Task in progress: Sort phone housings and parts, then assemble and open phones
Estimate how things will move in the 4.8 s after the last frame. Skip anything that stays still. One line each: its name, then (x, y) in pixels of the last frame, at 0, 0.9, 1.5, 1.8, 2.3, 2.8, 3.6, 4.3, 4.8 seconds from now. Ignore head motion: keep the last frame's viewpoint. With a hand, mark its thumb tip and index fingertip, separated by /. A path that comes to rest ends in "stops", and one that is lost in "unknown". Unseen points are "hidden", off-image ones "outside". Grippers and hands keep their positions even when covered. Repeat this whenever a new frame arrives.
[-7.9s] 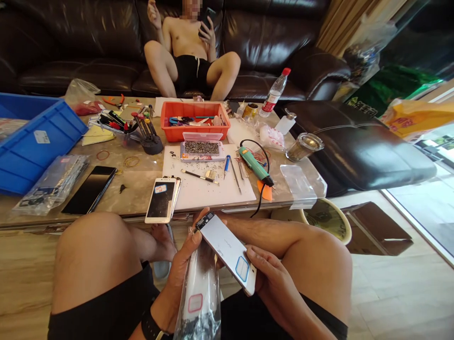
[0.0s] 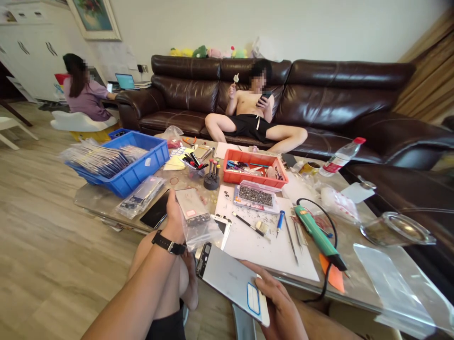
silver phone housing with blue-bordered label: (233, 281) (227, 265) (224, 266) (223, 264) (221, 262) (219, 257) (218, 248) (226, 236) (225, 230)
clear plastic bag of phone housings marked Y35: (196, 217) (194, 215) (193, 214) (194, 212) (195, 212) (197, 213) (198, 212) (208, 215) (212, 212)
left hand: (174, 187)/(192, 189) (171, 187)/(192, 184) (168, 186)/(187, 182) (169, 185)/(188, 178) (169, 184)/(189, 179) (171, 186)/(190, 179) (175, 186)/(192, 183) (194, 191)/(203, 190) (197, 190)/(203, 185)
right hand: (254, 276)/(243, 264) (252, 265)/(240, 251) (245, 273)/(235, 253) (243, 270)/(236, 251) (242, 269)/(236, 250) (236, 266)/(232, 247) (231, 257)/(230, 242) unknown

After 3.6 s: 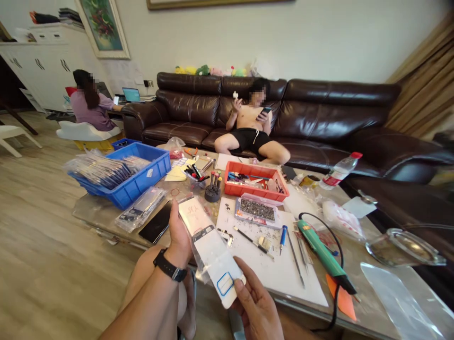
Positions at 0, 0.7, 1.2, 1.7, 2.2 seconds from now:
silver phone housing with blue-bordered label: (219, 267) (229, 255) (227, 248) (239, 244) (234, 243)
clear plastic bag of phone housings marked Y35: (199, 229) (210, 232) (214, 228) (219, 225) (214, 225)
left hand: (177, 200)/(194, 197) (196, 206)/(205, 205) (199, 205)/(205, 199) (226, 222)/(207, 198) (217, 217)/(207, 195)

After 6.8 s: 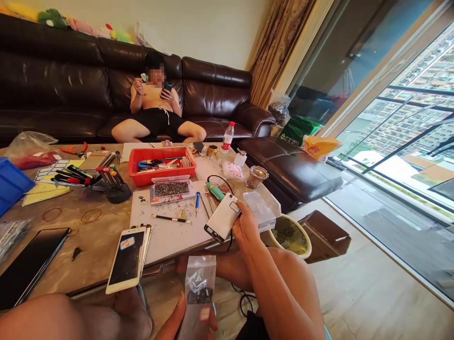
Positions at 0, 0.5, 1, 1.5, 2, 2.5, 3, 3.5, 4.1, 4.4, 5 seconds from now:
silver phone housing with blue-bordered label: (223, 217) (226, 216) (225, 220) (224, 222) (223, 223) (223, 222) (219, 223) (216, 227) (213, 232) (210, 238) (204, 252)
clear plastic bag of phone housings marked Y35: hidden (189, 315) (187, 312) (160, 319) (165, 314) (169, 314) (173, 309) (174, 306) (173, 303) (175, 307) (180, 295)
right hand: (237, 197)/(237, 200) (238, 202)/(237, 202) (236, 207)/(236, 204) (235, 207)/(236, 206) (234, 208)/(235, 207) (235, 209)/(236, 207) (232, 209)/(231, 205) (228, 210)/(229, 207) (221, 212)/(220, 209) unknown

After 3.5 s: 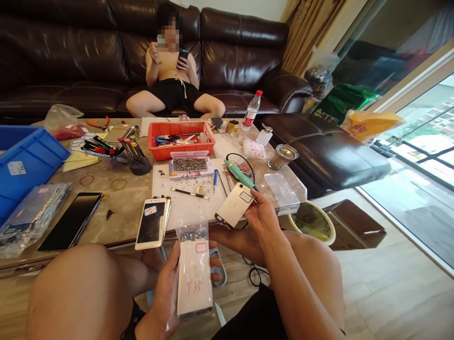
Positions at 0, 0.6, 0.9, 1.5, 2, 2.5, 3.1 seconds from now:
silver phone housing with blue-bordered label: (235, 205) (231, 209) (229, 215) (223, 227) (217, 230) (212, 230) (216, 233)
clear plastic bag of phone housings marked Y35: (194, 269) (194, 267) (195, 271) (198, 260) (197, 259) (194, 255) (195, 250)
left hand: (183, 241)/(211, 244) (184, 242)/(207, 241) (193, 250)/(210, 241) (190, 239)/(208, 240) (206, 249)/(202, 234) (203, 249)/(198, 231) (193, 243)/(202, 233)
right hand: (249, 190)/(250, 186) (242, 190)/(240, 187) unknown

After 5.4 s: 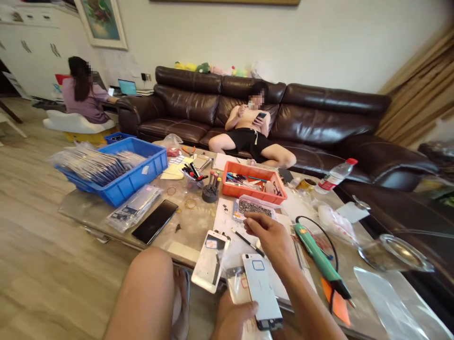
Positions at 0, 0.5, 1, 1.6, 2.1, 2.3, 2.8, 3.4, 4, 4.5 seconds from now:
silver phone housing with blue-bordered label: (261, 290) (260, 284) (259, 280) (259, 288) stops
clear plastic bag of phone housings marked Y35: (243, 297) (240, 286) (238, 278) (242, 303) (241, 306) stops
red and black marker pen: hidden (190, 171) (190, 171) (272, 205) (300, 275) (300, 274) (299, 277) (296, 275) stops
right hand: (247, 219)/(242, 217) (199, 170)/(199, 172) (197, 173)/(199, 173) (268, 222)/(270, 221) (269, 259)/(270, 264) (268, 260)/(269, 265) stops

